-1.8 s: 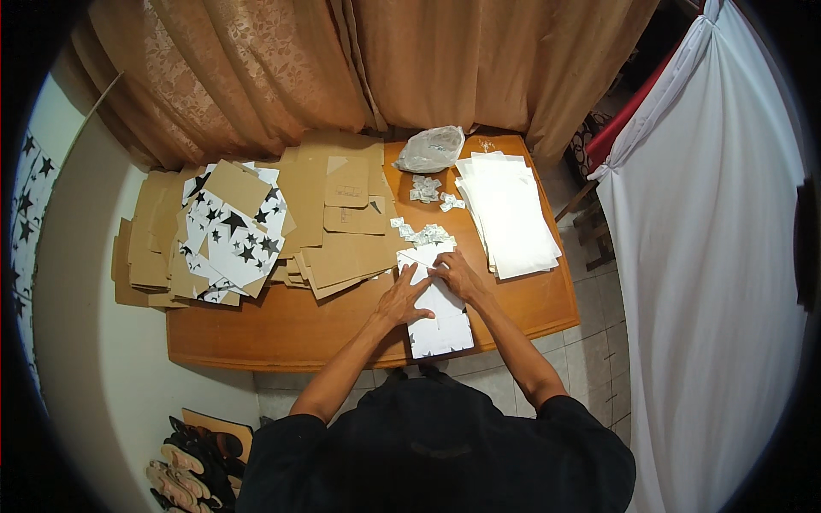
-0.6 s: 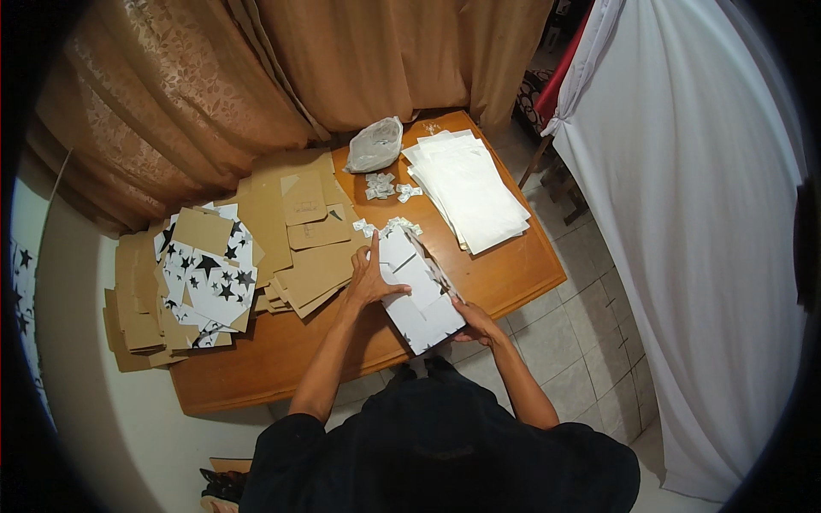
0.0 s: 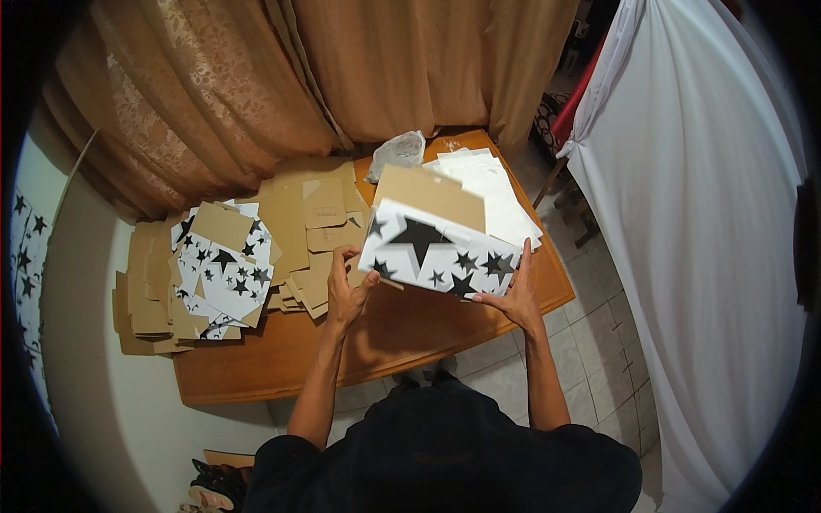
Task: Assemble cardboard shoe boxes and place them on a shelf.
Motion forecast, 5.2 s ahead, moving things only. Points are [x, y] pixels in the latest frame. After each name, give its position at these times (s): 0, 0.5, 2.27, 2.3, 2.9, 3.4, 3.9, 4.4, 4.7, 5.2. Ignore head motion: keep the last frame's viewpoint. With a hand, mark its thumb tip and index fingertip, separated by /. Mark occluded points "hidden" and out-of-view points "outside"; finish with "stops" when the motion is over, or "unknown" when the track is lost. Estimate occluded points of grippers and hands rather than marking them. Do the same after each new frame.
star-patterned cardboard shoe box: [439, 250] [425, 275] [397, 302] [393, 301] [380, 313] [368, 311] [374, 304] stops
white tissue paper sheet: [500, 203] [500, 203] [500, 203] [500, 203] [500, 203] [500, 203] [500, 203] [500, 203] [490, 206] [485, 216]
left hand: [378, 275]/[357, 250] [389, 318]/[366, 288] [365, 337]/[350, 323] [361, 338]/[345, 325] [355, 352]/[337, 337] [348, 353]/[332, 339] [384, 312]/[374, 292] [477, 273]/[463, 258] [483, 247]/[467, 239] [469, 238]/[454, 233]
right hand: [474, 296]/[527, 242] [469, 301]/[484, 271] [449, 312]/[455, 289] [445, 313]/[451, 289] [436, 320]/[439, 297] [420, 321]/[424, 296] [451, 294]/[463, 273] [515, 258]/[521, 246] [522, 239]/[523, 230] [508, 223]/[513, 210]

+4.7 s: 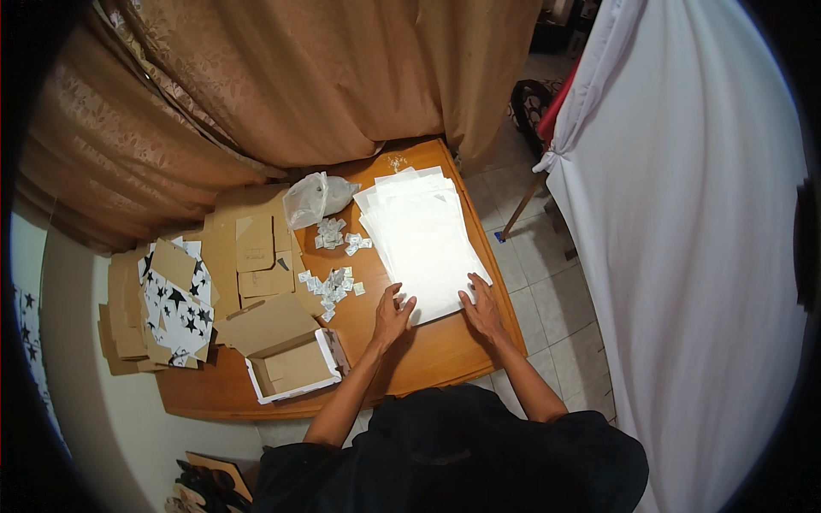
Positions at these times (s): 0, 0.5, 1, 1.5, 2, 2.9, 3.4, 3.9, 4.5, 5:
white tissue paper sheet: [426, 251] [428, 256] [422, 249] [416, 249] [363, 316] [313, 431] [290, 391] [280, 368] [268, 371] [273, 366]
left hand: [414, 300]/[400, 287] [408, 281]/[393, 273] [406, 278]/[391, 269] [378, 261]/[357, 246] [345, 288]/[297, 228] [265, 429]/[263, 419] [263, 404]/[264, 408] [260, 383]/[257, 388] [257, 381]/[253, 378] [301, 378]/[283, 348]
right hand: [462, 293]/[471, 276] [458, 263]/[468, 245] [459, 257]/[461, 245] [461, 247]/[452, 239] [433, 325]/[419, 326] [363, 382]/[362, 369] [348, 346]/[347, 339] [340, 332]/[347, 327] [342, 327]/[349, 312] [319, 365]/[306, 345]

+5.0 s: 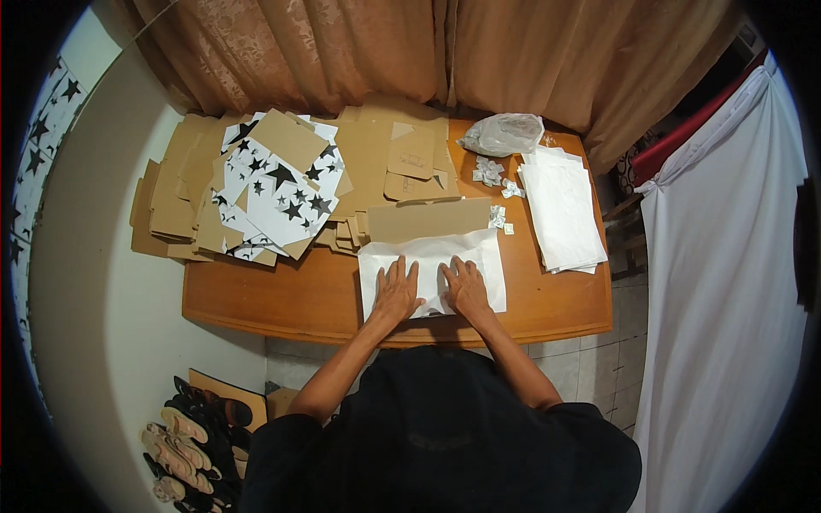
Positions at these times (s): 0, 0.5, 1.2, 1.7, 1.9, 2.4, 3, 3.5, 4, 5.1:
star-patterned cardboard shoe box: [430, 231] [430, 231] [430, 231] [430, 231] [430, 231] [430, 231] [430, 271] [405, 275] stops
white tissue paper sheet: [431, 274] [433, 286] [432, 290] [431, 289] [430, 288] [429, 287] [407, 290] stops
left hand: [421, 302]/[415, 264] [412, 297]/[415, 273] [402, 299]/[420, 275] [401, 302]/[418, 277] [406, 309]/[407, 279] [407, 308]/[402, 273] [384, 278]/[378, 270] [360, 298]/[352, 290] [411, 291]/[399, 276] [487, 240]/[478, 232]
right hand: [448, 291]/[444, 266] [447, 293]/[446, 265] [452, 287]/[447, 268] [447, 289]/[448, 273] [446, 288]/[454, 268] [438, 296]/[456, 260] [477, 269]/[479, 252] [459, 274]/[461, 258] [484, 289]/[493, 270] [508, 238]/[509, 225]

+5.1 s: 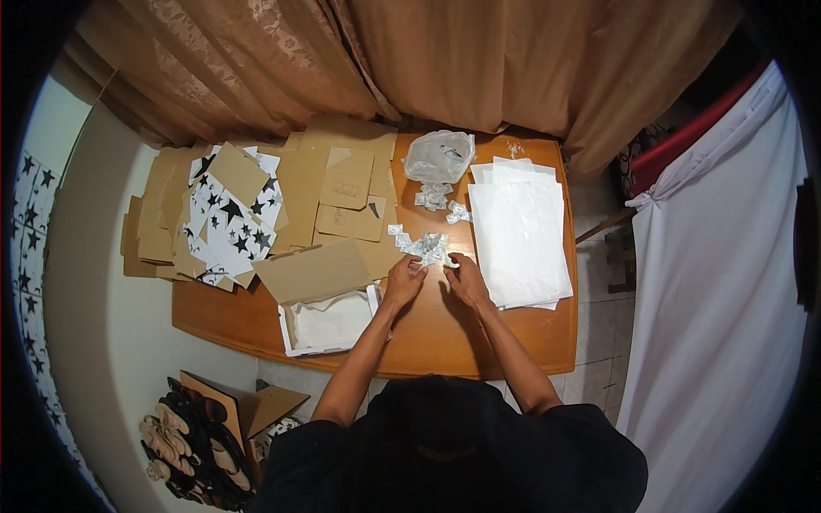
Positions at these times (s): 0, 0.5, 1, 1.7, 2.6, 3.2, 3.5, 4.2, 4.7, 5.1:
star-patterned cardboard shoe box: [327, 310] [327, 310] [327, 310] [327, 310] [327, 310] [327, 310] [327, 310] [323, 319] [318, 329] [331, 320]
small silica gel packet: hidden hidden [439, 253] [441, 258] [366, 304] [332, 314] [325, 323] [325, 323] hidden hidden
left hand: [426, 271]/[419, 261] [433, 253]/[430, 243] [436, 260]/[432, 253] [433, 273]/[429, 267] [367, 305]/[364, 301] [329, 314]/[328, 302] [305, 273]/[306, 266] [292, 271]/[301, 264] [301, 319]/[302, 311] [316, 345]/[315, 335]
right hand: [447, 270]/[451, 255] [441, 251]/[439, 238] [446, 254]/[446, 254] [448, 258]/[450, 256] [373, 305]/[373, 299] [341, 309]/[346, 303] [335, 282]/[335, 273] [337, 264]/[328, 259] [329, 315]/[330, 308] [345, 341]/[341, 331]

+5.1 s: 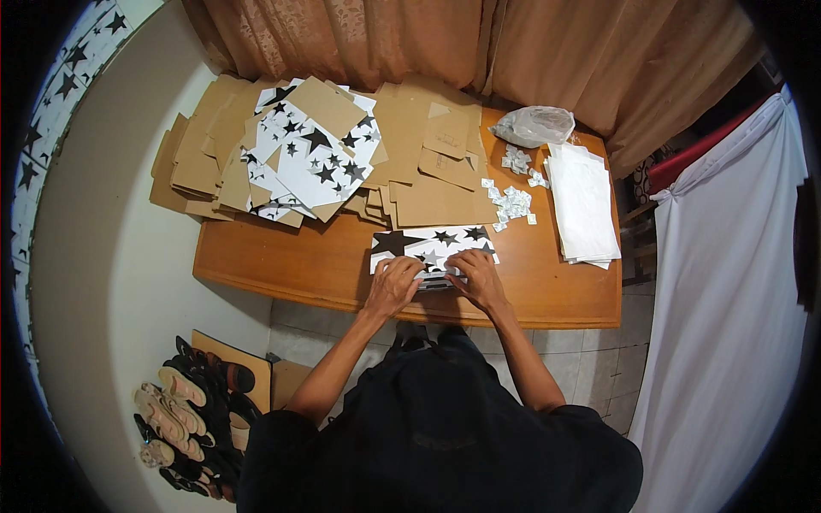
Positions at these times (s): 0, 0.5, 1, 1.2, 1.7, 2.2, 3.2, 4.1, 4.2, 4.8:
star-patterned cardboard shoe box: [434, 256] [433, 255] [431, 258] [431, 258] [430, 258] [432, 258] [430, 262] [424, 260] [428, 259] [417, 269]
left hand: [419, 281]/[421, 268] [419, 286]/[422, 278] [420, 291]/[421, 285] [420, 293]/[422, 287] [419, 294]/[426, 284] [425, 293]/[427, 287] [415, 304]/[419, 295] [447, 303]/[441, 291] [459, 313]/[454, 296] [476, 309]/[442, 306]
right hand: [450, 277]/[450, 265] [448, 282]/[448, 277] [448, 289]/[444, 282] [446, 297]/[443, 286] [442, 303]/[438, 290] [440, 302]/[439, 289] [440, 305]/[437, 291] [457, 259]/[466, 235] [470, 237]/[482, 214] [476, 261]/[467, 245]

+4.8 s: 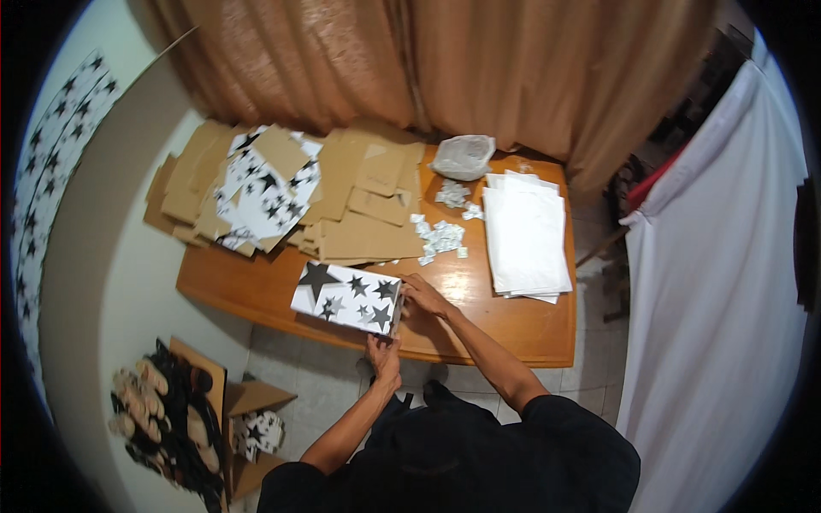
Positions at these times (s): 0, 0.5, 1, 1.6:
star-patterned cardboard shoe box: [348, 298] [340, 326] [249, 457] hidden
left hand: [399, 339]/[373, 334] [348, 360]/[331, 355] [294, 486]/[266, 484] unknown
right hand: [400, 292]/[396, 277] [372, 333]/[366, 304] [300, 456]/[273, 427] unknown

